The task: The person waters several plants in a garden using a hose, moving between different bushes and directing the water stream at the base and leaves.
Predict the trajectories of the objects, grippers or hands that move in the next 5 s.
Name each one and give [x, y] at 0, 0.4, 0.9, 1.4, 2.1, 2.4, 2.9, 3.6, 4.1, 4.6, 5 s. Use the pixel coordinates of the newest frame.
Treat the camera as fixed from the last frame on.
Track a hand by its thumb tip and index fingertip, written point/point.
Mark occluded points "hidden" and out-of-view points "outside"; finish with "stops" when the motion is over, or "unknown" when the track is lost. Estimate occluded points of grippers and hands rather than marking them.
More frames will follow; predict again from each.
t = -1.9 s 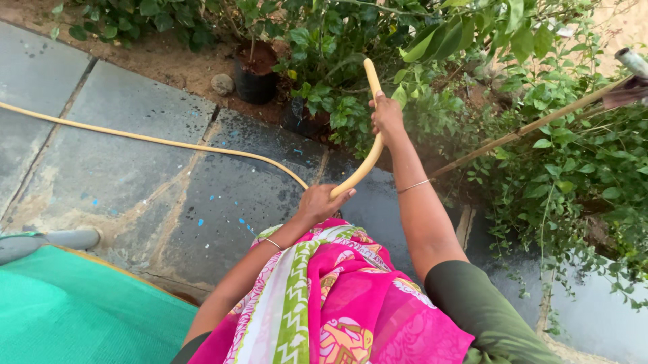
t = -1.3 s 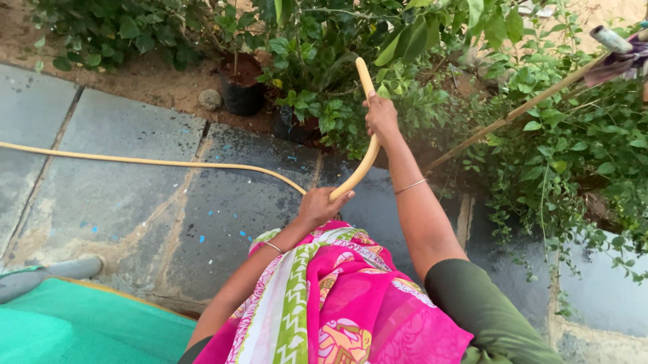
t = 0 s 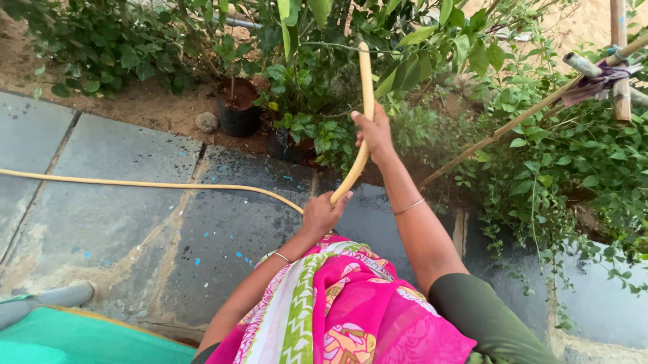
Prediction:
yellow garden hose: [358, 165] [352, 165] [362, 190] [389, 206] [433, 193] [449, 197] [467, 123] [405, 141] [399, 139] [398, 134] [391, 135]
left hand: [350, 195]/[338, 205] [347, 193]/[334, 203] [358, 215]/[347, 218] [386, 232]/[370, 234] [432, 215]/[412, 221] [444, 217]/[424, 225] [462, 188]/[459, 191] [414, 155]/[406, 170] [408, 150]/[403, 162] [408, 143]/[403, 155] [402, 143]/[396, 158]
right hand: [354, 115]/[365, 102] [353, 124]/[360, 106] [366, 150]/[380, 125] [396, 167]/[410, 141] [445, 146]/[442, 140] [458, 153]/[461, 145] [468, 143]/[466, 139] [417, 86]/[399, 92] [395, 83]/[382, 97] [395, 75]/[381, 90] [390, 79]/[376, 92]

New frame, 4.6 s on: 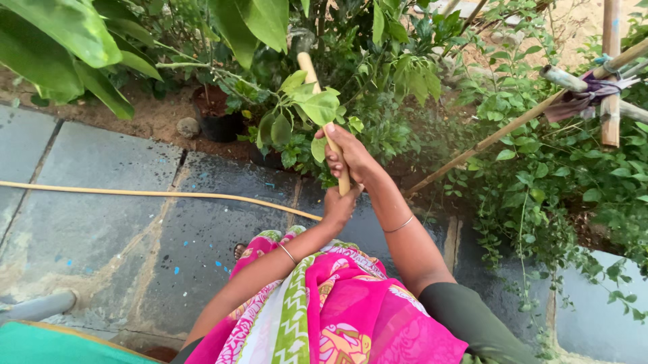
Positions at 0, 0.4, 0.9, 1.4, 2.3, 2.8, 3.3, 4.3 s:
yellow garden hose: [343, 180] [338, 180] [339, 181] [348, 180] [355, 181] [353, 178] [356, 173] [373, 171]
left hand: [360, 186]/[355, 198] [354, 185]/[348, 200] [353, 189]/[347, 204] [362, 190]/[350, 206] [354, 211]/[339, 232] [343, 193]/[352, 217] [346, 195]/[345, 216] [356, 199]/[347, 224]
right hand: [330, 126]/[319, 138] [329, 128]/[317, 139] [332, 132]/[325, 144] [346, 131]/[337, 142] [385, 77]/[375, 77] [368, 84]/[361, 86] [379, 65]/[367, 71] [409, 76]/[404, 72]

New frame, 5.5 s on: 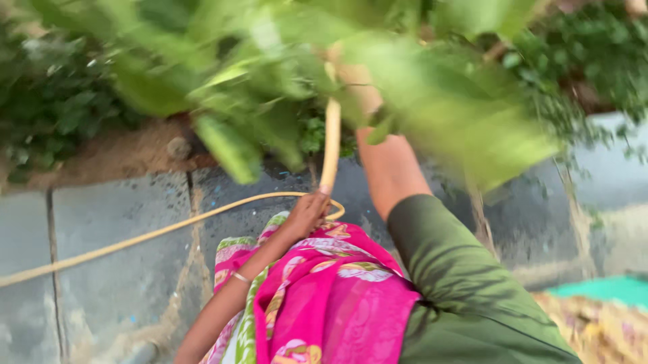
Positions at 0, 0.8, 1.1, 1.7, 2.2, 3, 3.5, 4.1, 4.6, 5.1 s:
yellow garden hose: [329, 167] [366, 172] [363, 173] [359, 180] [356, 186] [312, 152] [320, 144] [344, 144] [333, 120] [329, 121]
left hand: [325, 192]/[325, 213] [362, 193]/[355, 220] [361, 194]/[354, 220] [326, 216]/[325, 235] [354, 201]/[349, 220] [304, 194]/[311, 193] [306, 192]/[310, 193] [341, 179]/[338, 204] [330, 149]/[327, 174] [321, 148]/[317, 176]
right hand: [331, 40]/[323, 44] [373, 90]/[364, 91] [374, 93]/[365, 94] [351, 79]/[342, 82] [348, 60]/[339, 64] [337, 35]/[327, 40] [336, 30]/[325, 35] [336, 29]/[324, 34] [298, 6]/[294, 11] [320, 2]/outside

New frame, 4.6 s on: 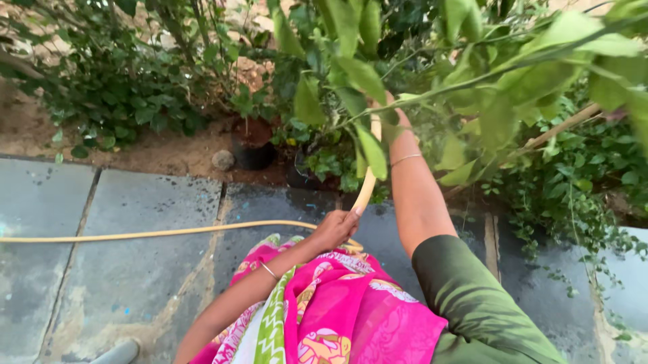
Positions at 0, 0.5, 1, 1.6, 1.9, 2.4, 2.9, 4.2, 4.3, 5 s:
yellow garden hose: [368, 186] [364, 187] [362, 197] [365, 199] [370, 190] [365, 177] [377, 153] [395, 117] [398, 113] [408, 105]
left hand: [359, 211]/[350, 233] [351, 209]/[341, 233] [347, 218]/[333, 239] [348, 222]/[338, 238] [353, 218]/[343, 235] [342, 204]/[327, 222] [352, 177]/[332, 191] [381, 129]/[371, 153] [386, 128]/[371, 154] [393, 118]/[383, 143]
right hand: [361, 87]/[356, 90] [380, 88]/[378, 85] [398, 106]/[393, 103] [416, 123]/[405, 124] [400, 105]/[387, 102] [417, 83]/[412, 72] [435, 74]/[435, 62] [433, 63]/[437, 58] [430, 69]/[442, 58] [445, 63]/[441, 53]

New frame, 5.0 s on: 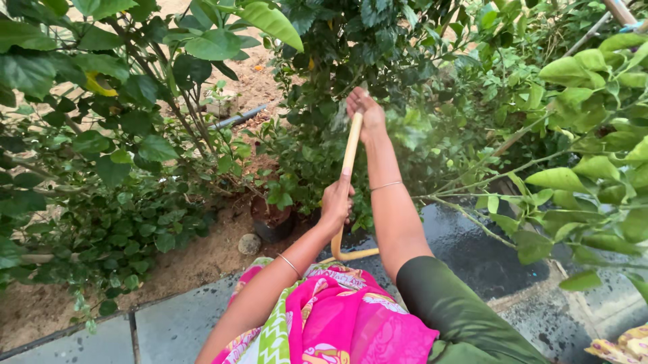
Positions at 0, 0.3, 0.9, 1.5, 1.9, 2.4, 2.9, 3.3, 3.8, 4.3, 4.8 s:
yellow garden hose: [350, 154] [350, 158] [347, 169] [341, 172] [336, 169] [332, 168] [334, 170] [337, 175] [337, 179] [332, 180] [327, 181]
left hand: [344, 172]/[349, 195] [345, 174]/[347, 198] [343, 187]/[347, 212] [338, 191]/[342, 215] [335, 188]/[342, 210] [331, 188]/[338, 212] [332, 188]/[339, 212] [334, 193]/[339, 217] [334, 197]/[340, 220] [331, 196]/[337, 218] [326, 196]/[334, 219]
right hand: [364, 94]/[356, 87] [361, 93]/[360, 79] [347, 99]/[341, 101] [344, 107]/[341, 103] [333, 104]/[331, 99] [331, 101]/[331, 89] [333, 107]/[332, 97] [336, 119]/[334, 111] [338, 122]/[337, 114] [333, 124]/[332, 115] [321, 127]/[319, 118]

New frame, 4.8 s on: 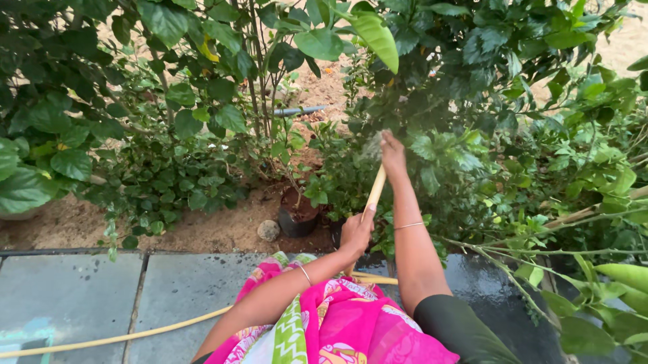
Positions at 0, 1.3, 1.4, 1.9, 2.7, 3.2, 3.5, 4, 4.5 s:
right hand: [383, 140]/[383, 131] [379, 154]/[384, 137] [381, 156]/[384, 137] [383, 159]/[383, 140] [382, 160]/[384, 143] [383, 160]/[386, 142] [383, 155]/[387, 137] [409, 133]/[393, 123] [398, 129]/[393, 121]

